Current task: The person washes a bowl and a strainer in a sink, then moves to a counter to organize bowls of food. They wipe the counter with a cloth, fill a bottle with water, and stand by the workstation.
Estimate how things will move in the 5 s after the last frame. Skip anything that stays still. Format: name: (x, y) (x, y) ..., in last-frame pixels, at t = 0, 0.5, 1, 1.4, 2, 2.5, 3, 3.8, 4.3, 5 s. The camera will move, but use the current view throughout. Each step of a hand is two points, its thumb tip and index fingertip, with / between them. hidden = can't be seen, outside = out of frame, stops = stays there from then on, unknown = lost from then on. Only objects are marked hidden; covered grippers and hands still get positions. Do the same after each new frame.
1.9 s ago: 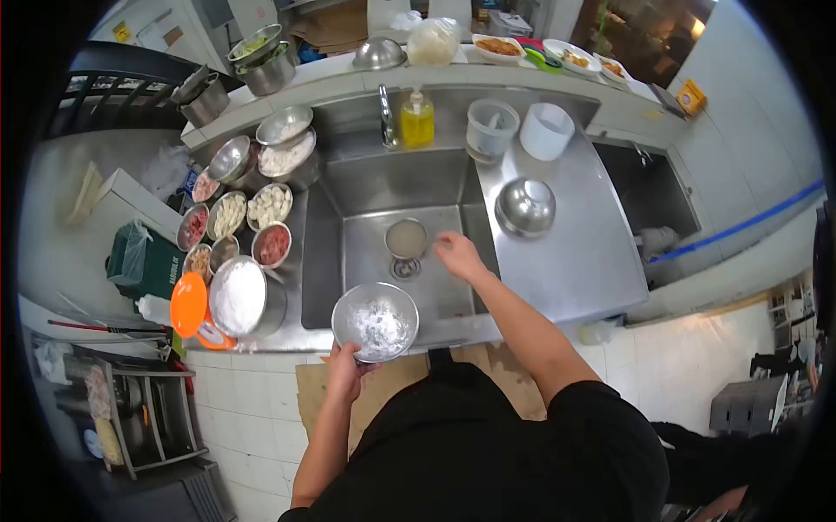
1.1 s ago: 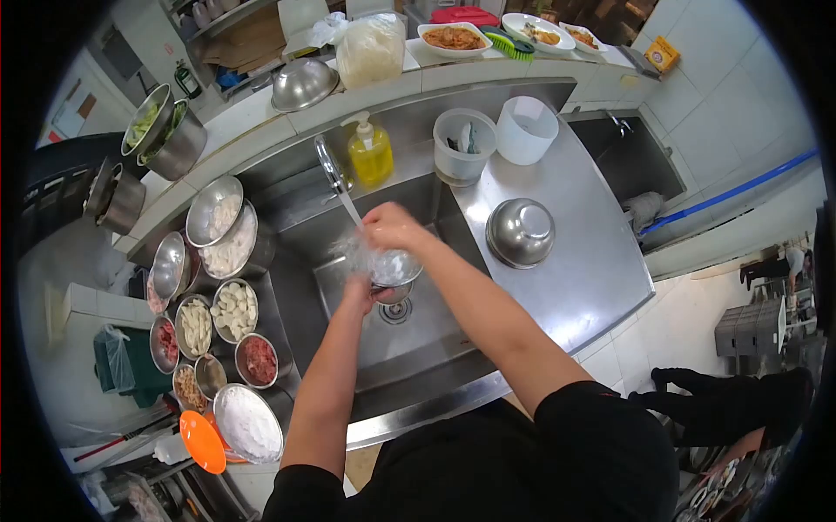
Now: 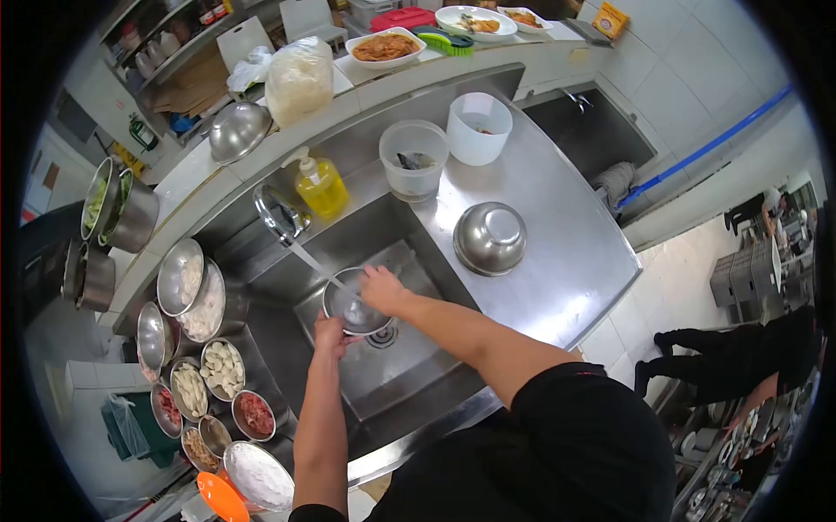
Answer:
small steel bowl: (358, 301) (364, 305) (356, 299) (361, 316) (356, 304) (341, 284) (365, 278) (359, 271) (456, 271) (549, 302)
blue-green scouring pad: hidden hidden (385, 283) (389, 292) (394, 305) (370, 276) (396, 314) (432, 362) (454, 373) (532, 295)
left hand: (346, 321)/(339, 302) (343, 315)/(341, 291) (367, 318)/(359, 315) (328, 288)/(342, 304) (311, 305)/(329, 302) (298, 288)/(314, 279) (345, 294)/(335, 288) (334, 275)/(335, 272) (427, 294)/(465, 269) (483, 202)/(461, 201)
right hand: (373, 301)/(369, 295) (360, 272)/(351, 263) (381, 283)/(388, 285) (359, 299)/(351, 290) (392, 286)/(385, 291) (369, 300)/(361, 277) (333, 295)/(338, 294) (425, 350)/(424, 353) (445, 365)/(442, 360) (545, 278)/(532, 274)

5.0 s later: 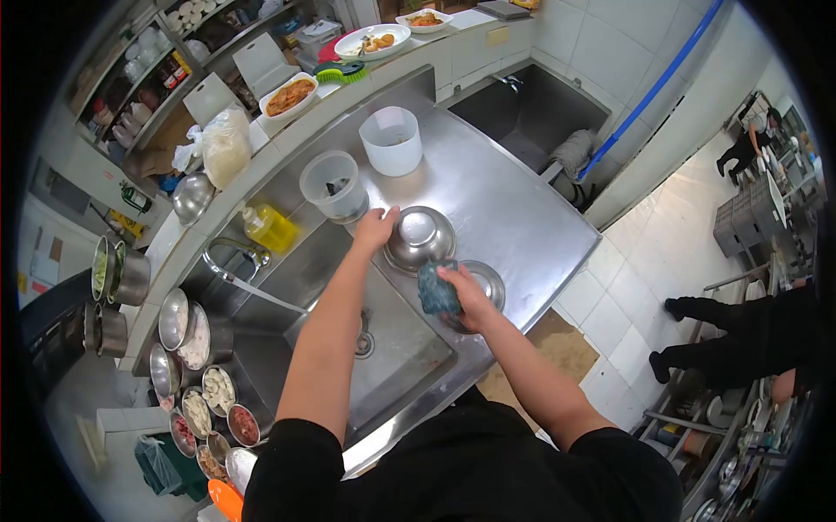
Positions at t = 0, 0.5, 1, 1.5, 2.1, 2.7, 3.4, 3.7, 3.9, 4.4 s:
small steel bowl: (419, 238) (421, 234) (305, 282) (343, 332) (331, 334) (344, 334) (341, 327) (347, 335) (344, 331) (348, 326)
blue-green scouring pad: (438, 288) (432, 272) (445, 333) (335, 304) (328, 301) (336, 304) (371, 298) (328, 312) (359, 290) (364, 285)
left hand: (396, 210)/(382, 213) (405, 203)/(393, 212) (276, 274)/(286, 271) (307, 309)/(317, 324) (292, 319)/(307, 333) (301, 309)/(318, 325) (284, 319)/(309, 331) (307, 311)/(320, 333) (297, 321)/(315, 340) (299, 323)/(320, 330)
right hand: (442, 271)/(439, 269) (429, 260)/(431, 259) (439, 331)/(435, 321) (338, 312)/(330, 299) (327, 308)/(324, 293) (338, 311)/(329, 298) (361, 302)/(359, 291) (333, 316)/(323, 303) (355, 301)/(350, 287) (358, 298)/(356, 287)

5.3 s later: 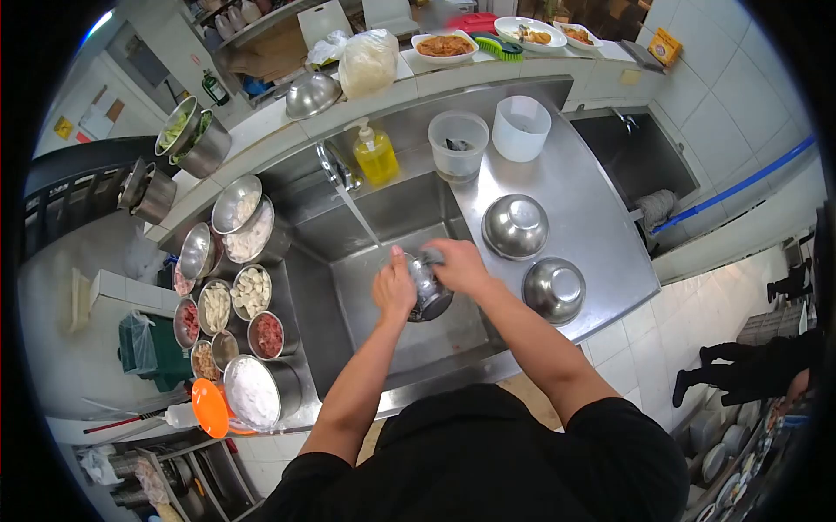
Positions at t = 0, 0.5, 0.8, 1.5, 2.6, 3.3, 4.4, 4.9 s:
small steel bowl: (426, 287) (430, 286) (429, 287) (425, 283) (428, 286) (430, 282) (385, 229) (385, 231)
blue-green scouring pad: (431, 257) (449, 251) (448, 249) (455, 246) (427, 255) (448, 246) (461, 272) hidden
left hand: (394, 248)/(402, 267) (399, 247)/(406, 268) (395, 248)/(410, 273) (375, 250)/(401, 268) (398, 238)/(411, 262) (395, 239)/(407, 257) (346, 212)/(360, 217) (355, 218)/(363, 215)
right hand: (433, 265)/(426, 248) (444, 260)/(440, 247) (444, 259)/(439, 244) (447, 253)/(449, 242) (425, 260)/(425, 246) (443, 256)/(445, 242) (452, 259)/(456, 257) (362, 180)/(362, 178)

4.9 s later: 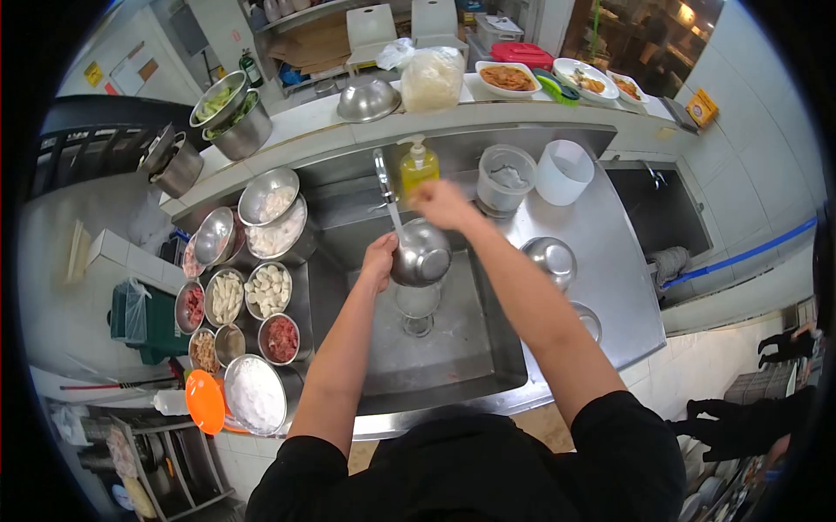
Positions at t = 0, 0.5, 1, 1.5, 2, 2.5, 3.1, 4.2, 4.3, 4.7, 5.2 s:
small steel bowl: (584, 324) (584, 324) (584, 324) (584, 324) (584, 324) (538, 340) (386, 240) (548, 268) stops
small steel bowl: (419, 253) (397, 274) (421, 265) (395, 278) (518, 230) (545, 268) (545, 268) hidden hidden hidden hidden
left hand: (395, 235)/(401, 234) (357, 258)/(374, 256) (387, 256)/(391, 243) (403, 293)/(405, 293) (413, 222)/(420, 221) (472, 294)/(473, 301) (361, 249)/(375, 238) (386, 229)/(394, 228) (369, 237)/(376, 235) (361, 211)/(371, 214) (496, 344)/(462, 323)
right hand: (417, 202)/(415, 199) (377, 249)/(385, 249) (381, 294)/(389, 254) (396, 259)/(393, 249) (537, 249)/(522, 215) (541, 327)/(566, 314) (396, 221)/(392, 223) (417, 259)/(410, 263) (410, 239)/(401, 244) (428, 238)/(420, 244) (477, 315)/(463, 324)

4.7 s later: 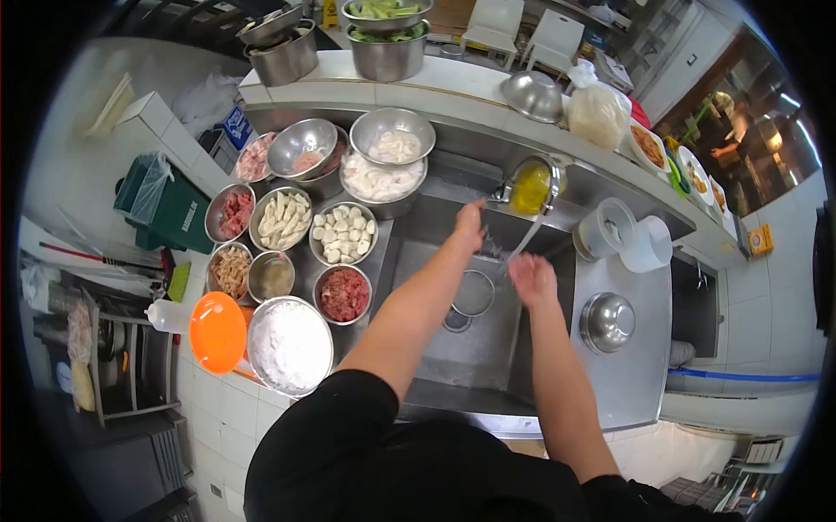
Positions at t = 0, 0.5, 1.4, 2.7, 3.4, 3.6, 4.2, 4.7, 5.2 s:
left hand: (481, 197)/(482, 203) (556, 375)/(531, 345) (554, 436)/(546, 433) (285, 249)/(284, 241) (459, 383)/(452, 356) (500, 428)/(511, 411) (440, 505)/(446, 492) outside outside
right hand: (535, 255)/(527, 258) (539, 340)/(524, 344) (568, 453)/(549, 439) (463, 515)/(460, 513) outside outside outside outside outside

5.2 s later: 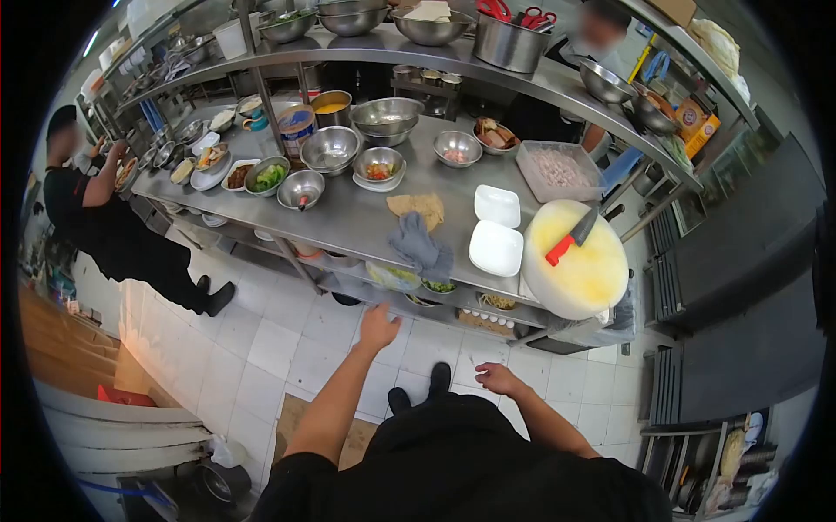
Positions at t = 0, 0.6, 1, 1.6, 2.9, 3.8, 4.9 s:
large steel mixing bowl: (388, 116) (388, 116) (388, 116) (388, 116) (385, 111) (236, 171) (153, 129)
left hand: (398, 319)/(390, 302) (423, 252)/(420, 238) (345, 337)/(324, 320) (296, 346)/(292, 351) (284, 355)/(285, 363) (225, 342)/(227, 350) (149, 169)/(150, 176)
right hand: (476, 379)/(476, 370) (448, 275)/(443, 262) (416, 222)/(419, 224) (405, 119)/(403, 132) (397, 113)/(396, 119) (250, 146)/(254, 149) (152, 119)/(155, 119)

